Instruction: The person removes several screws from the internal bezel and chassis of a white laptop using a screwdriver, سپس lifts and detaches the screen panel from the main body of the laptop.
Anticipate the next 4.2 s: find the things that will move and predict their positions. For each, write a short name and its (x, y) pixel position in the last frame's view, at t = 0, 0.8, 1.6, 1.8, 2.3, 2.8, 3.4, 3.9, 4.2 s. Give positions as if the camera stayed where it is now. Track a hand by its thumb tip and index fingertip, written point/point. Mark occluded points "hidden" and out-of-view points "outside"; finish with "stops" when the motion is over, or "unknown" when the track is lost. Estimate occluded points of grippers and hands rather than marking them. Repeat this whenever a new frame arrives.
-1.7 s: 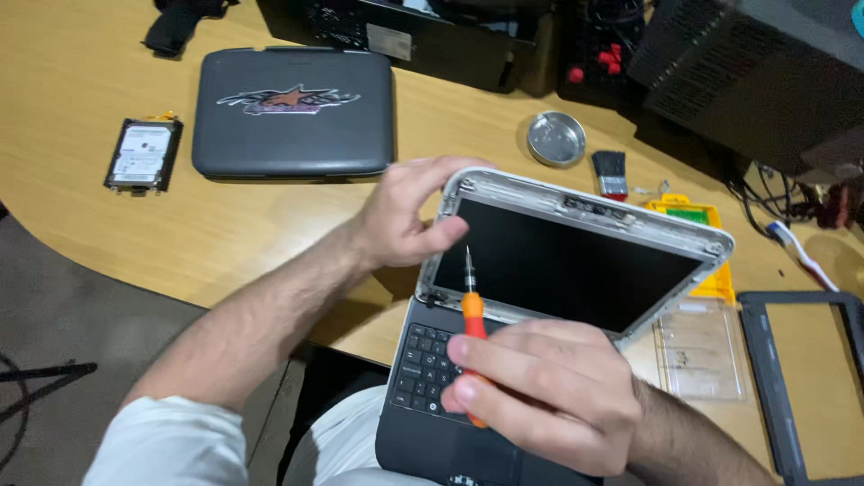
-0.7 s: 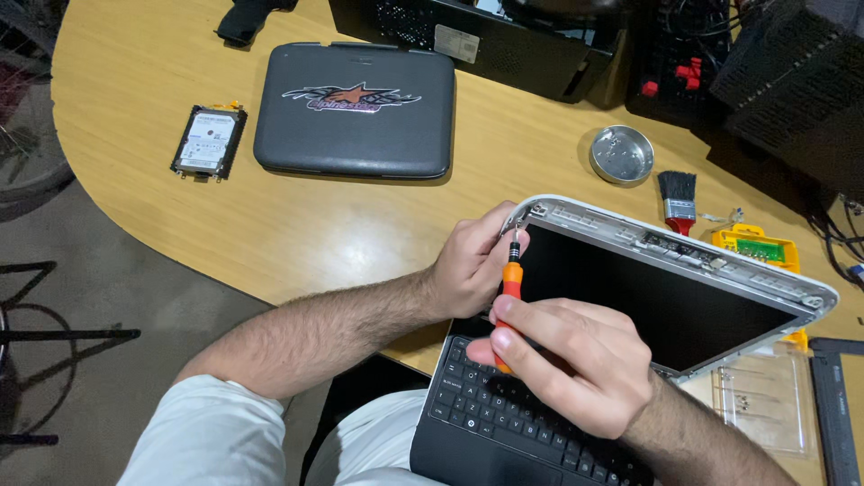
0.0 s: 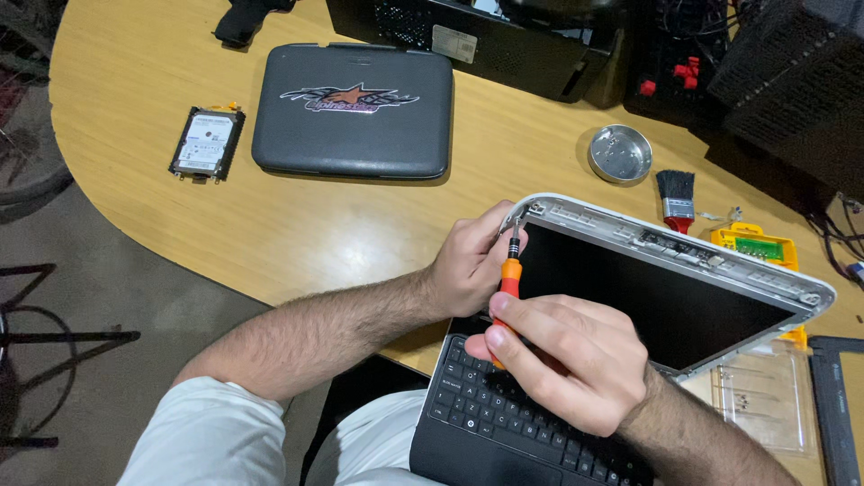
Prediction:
white laptop with black keyboard: (520, 405) (521, 408) (521, 409) (521, 405) (516, 407) (516, 417) (517, 411) (509, 423) (509, 416)
right hand: (477, 340)/(494, 332) (474, 343)/(493, 336) (479, 346)/(494, 339) (480, 343)/(496, 331) (479, 351)/(496, 330) (474, 362)/(489, 325) (484, 367)/(487, 329) (496, 381)/(513, 330) (506, 374)/(506, 330)

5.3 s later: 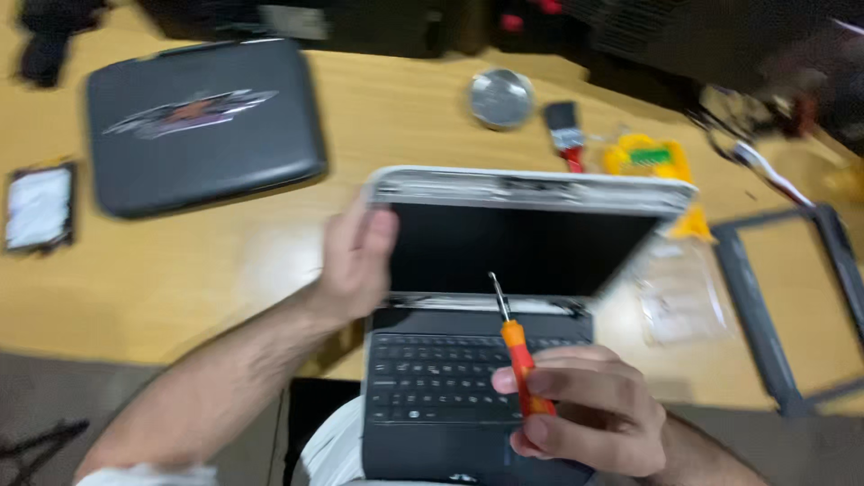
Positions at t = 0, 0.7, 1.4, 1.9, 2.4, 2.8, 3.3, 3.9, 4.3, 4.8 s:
white laptop with black keyboard: (479, 344) (474, 343) (481, 343) (480, 341) (491, 298) stops
orange and red screwdriver: (518, 351) (717, 330) (693, 361) (633, 337) (643, 306) (641, 320) stops
LCD screen panel: (510, 252) (495, 247) (505, 249) (504, 246) (513, 250) (513, 250) (513, 252) (512, 272) (524, 318) (504, 383)
left hand: (388, 216)/(396, 170) (353, 202)/(374, 194) (377, 211)/(393, 177) (373, 211)/(379, 226) (378, 270)/(372, 240) (400, 321)/(382, 257) (394, 312)/(386, 261) (384, 285)/(379, 276) (386, 310)/(387, 310) (379, 356)/(384, 359)
right hand: (520, 430)/(532, 419) (654, 359)/(670, 355) (694, 382)/(704, 369) (601, 336)/(607, 327) (611, 326)/(612, 309) (619, 326)/(641, 283) (595, 326)/(626, 271) (620, 298)/(624, 290) (624, 316)/(627, 307) (622, 382)/(617, 366)

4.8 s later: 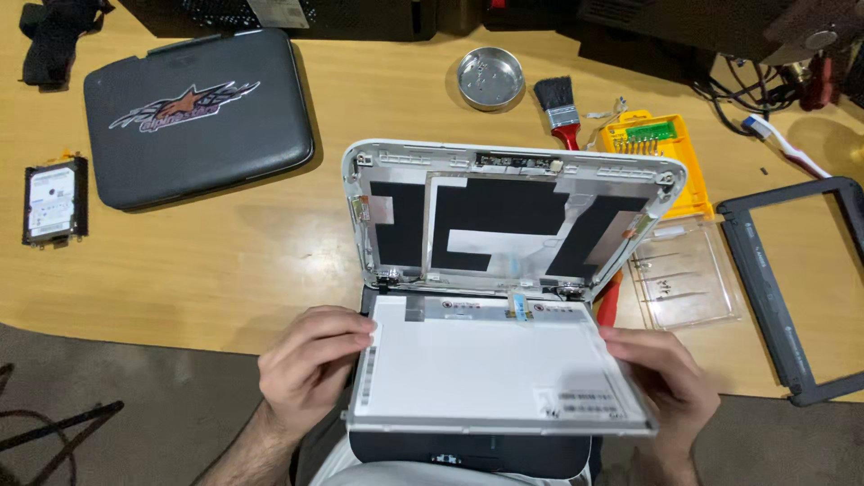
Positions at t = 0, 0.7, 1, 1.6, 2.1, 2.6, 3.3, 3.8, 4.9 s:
orange and red screwdriver: (610, 300) (610, 300) (610, 300) (610, 300) (619, 295) (678, 349) (564, 297) (568, 293) (566, 289)
LCD screen panel: (489, 364) (471, 374) (473, 371) (467, 369) (471, 378) stops
left hand: (362, 338)/(365, 340) (358, 364)/(365, 362) (353, 358)/(369, 356) (376, 342)/(381, 349) (502, 355)/(498, 322) (508, 323)/(490, 321) (502, 316)/(492, 317) stops
right hand: (613, 365)/(609, 349) (589, 388)/(577, 379) (592, 393)/(575, 380) (594, 381)/(580, 363) (602, 329)/(612, 312) (695, 365)/(704, 359) (544, 345)/(605, 323) (545, 343)/(610, 328) (548, 345)/(602, 329)

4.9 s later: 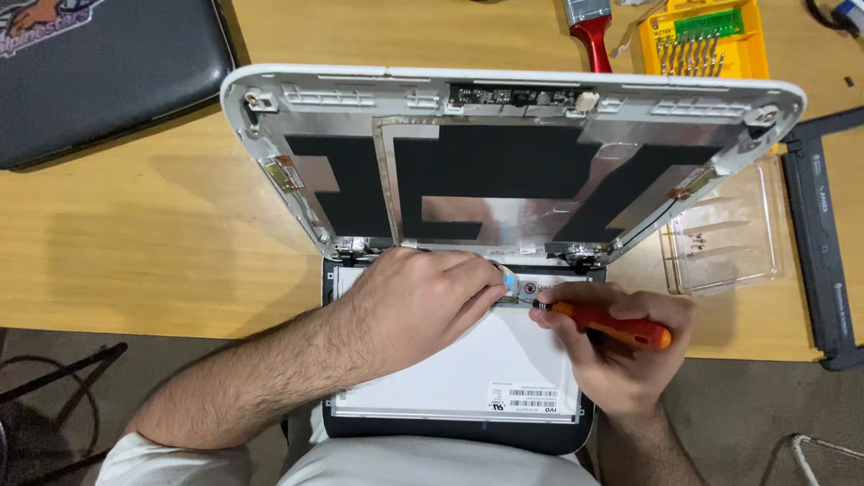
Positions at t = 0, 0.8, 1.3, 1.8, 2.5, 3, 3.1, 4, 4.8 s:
orange and red screwdriver: (597, 320) (595, 328) (571, 323) (573, 326) (580, 327) (577, 333) (575, 334) (561, 360) (614, 383)
left hand: (497, 286)/(484, 287) (498, 287)/(486, 286) (498, 287)/(485, 286) (497, 286)/(489, 285) (497, 286)/(490, 285) (497, 284)/(486, 285) (498, 284)/(487, 285) (495, 303)/(494, 286) (462, 375)/(456, 323)
right hand: (553, 320)/(624, 307) (547, 332)/(617, 316) (530, 333)/(594, 314) (531, 337)/(595, 316) (539, 333)/(607, 319) (532, 342)/(598, 328) (529, 346)/(595, 333) (512, 348)/(582, 371) (569, 353)/(609, 380)

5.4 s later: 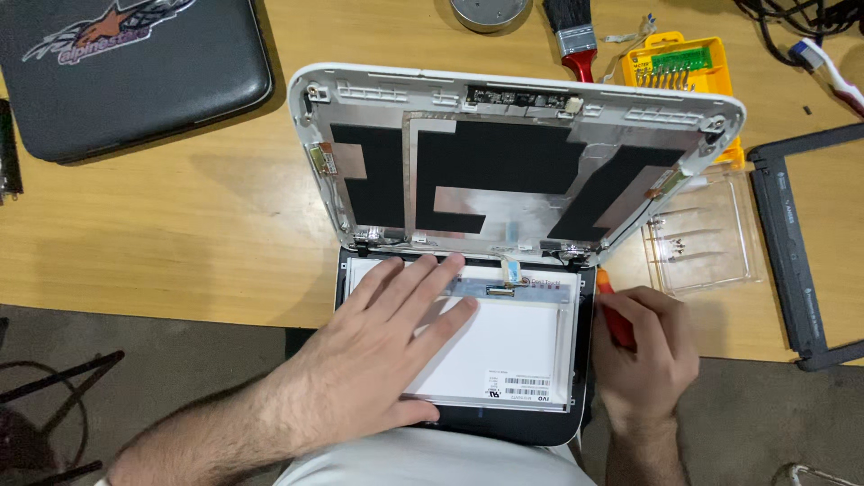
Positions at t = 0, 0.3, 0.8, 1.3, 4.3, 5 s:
white laptop with black keyboard: (470, 250) (470, 250) (470, 250) (470, 250) (472, 358) (467, 344)
orange and red screwdriver: (613, 308) (605, 296) (608, 258) stops
LCD screen panel: (462, 335) (459, 338) (466, 354) (506, 458) (676, 242) (470, 128)
left hand: (435, 421)/(469, 301) (434, 419)/(473, 304) (429, 425)/(481, 315) outside/(517, 379) (327, 330)/(361, 318) (346, 168)/(359, 137)
right hand: (603, 295)/(606, 296) (602, 316)/(601, 280) (599, 350)/(604, 323) (623, 456)/(593, 420) (742, 350)/(845, 335) (559, 183)/(580, 107)

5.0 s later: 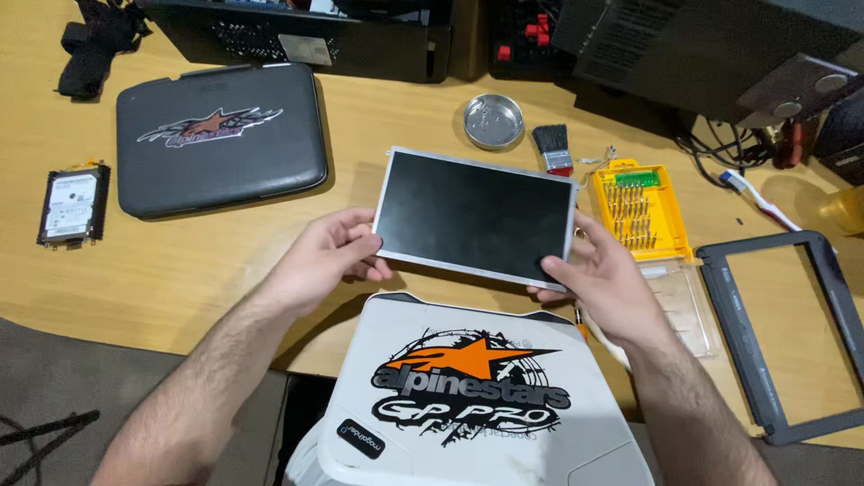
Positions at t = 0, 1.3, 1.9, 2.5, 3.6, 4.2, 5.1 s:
LCD screen panel: (475, 219) (439, 225) (463, 218) stops
small round metal dish: (493, 121) (517, 151) (659, 359) (662, 355) (674, 256) stops
left hand: (375, 242)/(387, 219) (391, 272)/(347, 206) (393, 268)/(349, 208) (395, 268)/(349, 199) (390, 266)/(352, 217) (398, 268)/(360, 222) (389, 246)/(412, 240)
right hand: (546, 266)/(561, 209) (524, 181)/(531, 193) (663, 412)/(659, 402) (663, 401)/(661, 399) (670, 290)/(675, 291) (619, 299)/(617, 283) (530, 280)/(494, 266)

